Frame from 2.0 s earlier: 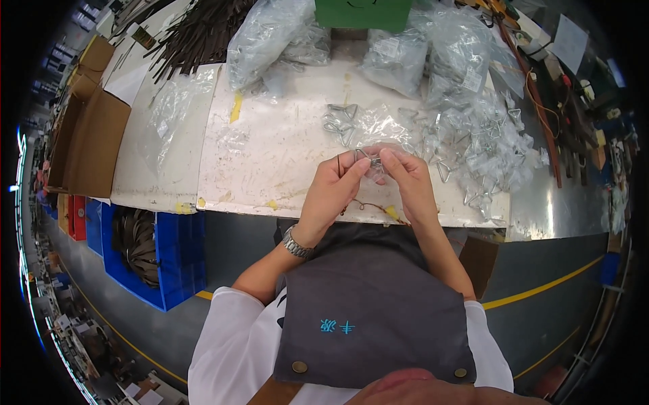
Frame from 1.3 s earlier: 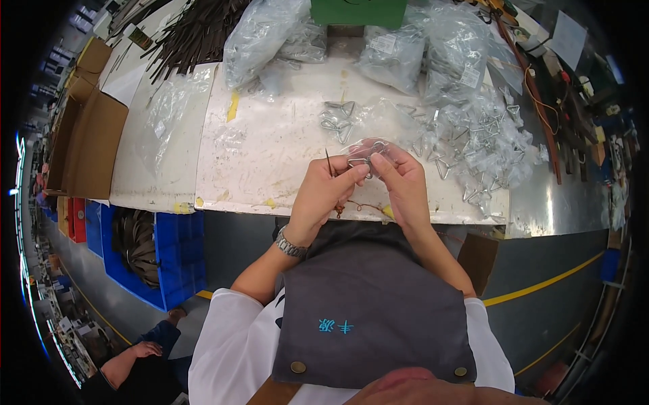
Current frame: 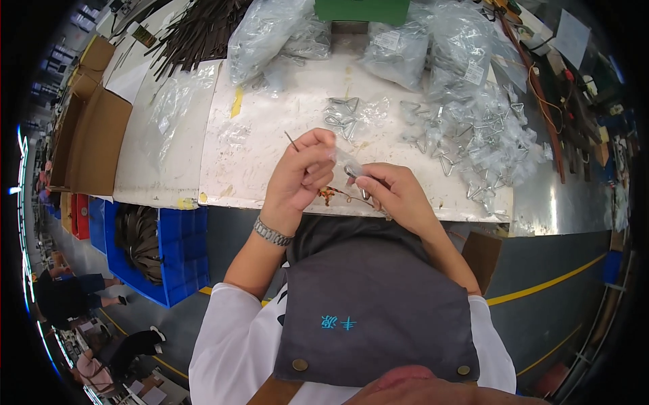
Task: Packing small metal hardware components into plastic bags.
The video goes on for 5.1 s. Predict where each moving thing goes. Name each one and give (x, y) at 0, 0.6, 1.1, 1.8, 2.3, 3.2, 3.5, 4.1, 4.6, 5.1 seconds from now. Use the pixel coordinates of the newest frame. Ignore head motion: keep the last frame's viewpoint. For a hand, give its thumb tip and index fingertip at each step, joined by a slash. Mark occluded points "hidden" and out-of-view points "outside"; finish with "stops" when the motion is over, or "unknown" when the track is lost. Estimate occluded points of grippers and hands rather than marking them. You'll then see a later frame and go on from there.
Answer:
small clear packet with metal triangle rings: (350, 169) (365, 179) (374, 170) hidden hidden hidden hidden hidden hidden hidden
small clear packet of metal hardware: hidden hidden hidden hidden (284, 91) (273, 126) stops
large clear bag of metal parts: (264, 38) (264, 38) (264, 38) (264, 38) (264, 38) (262, 34) (267, 29) (262, 48) (241, 72) (242, 74)
small scissors on a braided cord: (297, 149) hidden hidden (280, 103) hidden hidden hidden hidden (198, 112) (211, 109)
left hand: (327, 148)/(330, 145) (352, 184)/(367, 164) (361, 168)/(370, 153) (293, 98)/(292, 81) (294, 106)/(291, 87) (246, 86)/(239, 89) (247, 77)/(232, 78) (228, 95)/(221, 97) (209, 102)/(204, 108) (268, 121)/(261, 111)
right hand: (361, 181)/(354, 181) (371, 184)/(366, 193) (374, 175)/(370, 179) (481, 115)/(493, 95) (371, 165)/(370, 140) (332, 147)/(311, 130) (328, 148)/(309, 131) (326, 151)/(307, 135) (327, 148)/(309, 134) (328, 143)/(317, 132)

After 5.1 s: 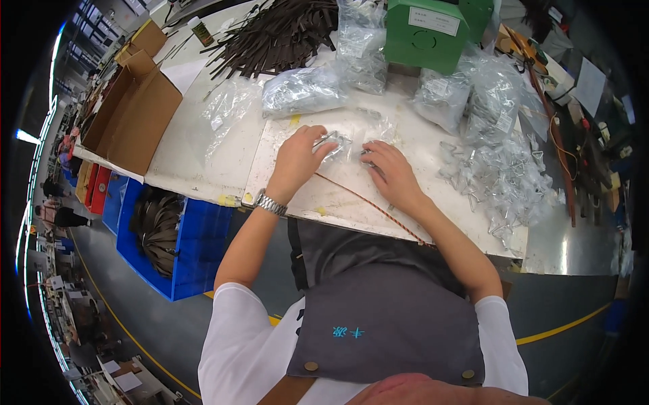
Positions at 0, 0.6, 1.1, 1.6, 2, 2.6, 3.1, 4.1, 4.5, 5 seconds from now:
small clear packet with metal triangle rings: hidden (394, 154) (395, 168) (401, 172) (402, 177) (400, 170) (401, 182) (394, 200) stops
small clear packet of metal hardware: (331, 144) (346, 147) stops
small scissors on a braided cord: (270, 119) (293, 118) (361, 156) (376, 183) (377, 183) (382, 187) (368, 187) (369, 188) (365, 193) (342, 176)
left hand: (324, 141)/(318, 131) (317, 119)/(311, 118) (385, 161)/(386, 160) (398, 183)/(402, 185) (400, 176)/(403, 176) (404, 184)/(408, 180) (394, 190)/(400, 188) (395, 200)/(401, 196) (392, 201)/(394, 198) (359, 166)/(370, 153)
right hand: (374, 171)/(367, 160) (389, 156)/(387, 138) (404, 165)/(398, 166) (420, 155)/(407, 157) (420, 158)/(407, 158) (428, 156)/(401, 146) (422, 162)/(398, 160) (393, 209)/(379, 181) (406, 199)/(381, 212) (408, 208)/(405, 223)

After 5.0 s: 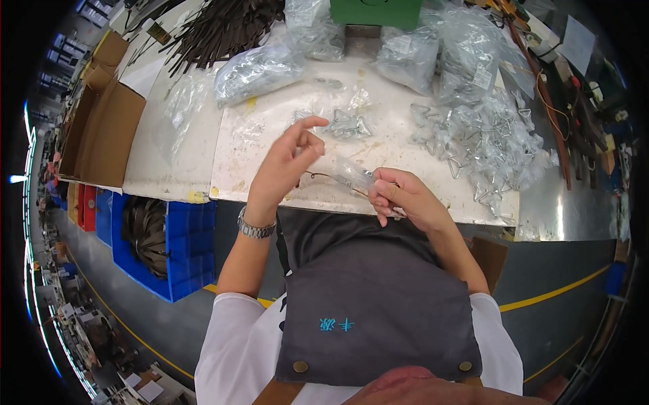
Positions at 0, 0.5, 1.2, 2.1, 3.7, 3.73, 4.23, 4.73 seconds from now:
small clear packet with metal triangle rings: hidden (341, 122) (349, 117) (376, 151) (379, 157) (381, 156) (375, 167) (374, 164)
small scissors on a braided cord: (298, 154) hidden hidden (337, 152) (327, 161) (328, 162) (342, 176) (346, 179)
left hand: (314, 141)/(326, 125) (360, 177)/(372, 159) (345, 135)/(349, 121) (361, 140)/(360, 144) (356, 155)/(362, 159) (357, 157)/(363, 162) (365, 165)/(377, 169) (370, 172)/(377, 178)
right hand: (375, 181)/(374, 197) (371, 180)/(366, 178) (409, 154)/(412, 128) (383, 155)/(378, 157) (397, 145)/(394, 161) (398, 145)/(395, 160) (399, 137)/(390, 147) (395, 148)/(385, 153)

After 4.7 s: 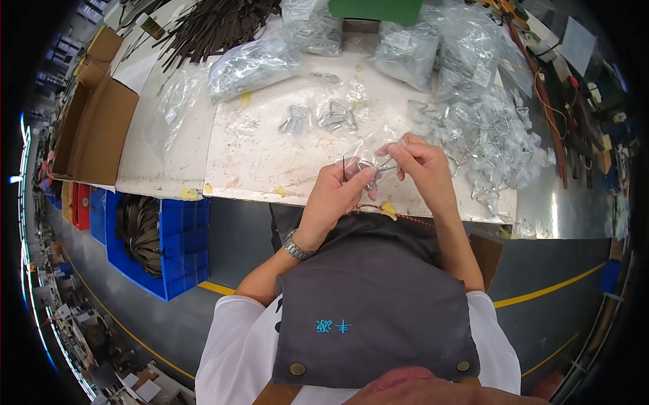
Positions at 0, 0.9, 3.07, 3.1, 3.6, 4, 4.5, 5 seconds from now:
small clear packet with metal triangle rings: (373, 162) (368, 162) (367, 191) (367, 191) (411, 145) hidden hidden hidden
small clear packet with metal triangle rings: (338, 116) (338, 116) (338, 116) (338, 116) (338, 116) (344, 116) (366, 147) (366, 152)
small scissors on a braided cord: (345, 176) (333, 172) hidden hidden (344, 155) (344, 147) (344, 136) (336, 157)
left hand: (369, 170)/(376, 176) (364, 167)/(368, 175) (350, 200)/(370, 173) (353, 201)/(371, 176) (354, 156)/(362, 143) (334, 128)/(341, 116) (360, 155)/(369, 134) (360, 157)/(362, 150)
right hand: (395, 146)/(385, 150) (382, 160)/(368, 156) (372, 195)/(363, 201) (372, 195)/(362, 200) (414, 151)/(411, 143) (401, 162)/(403, 138) (378, 152)/(372, 143) (378, 152)/(376, 147)

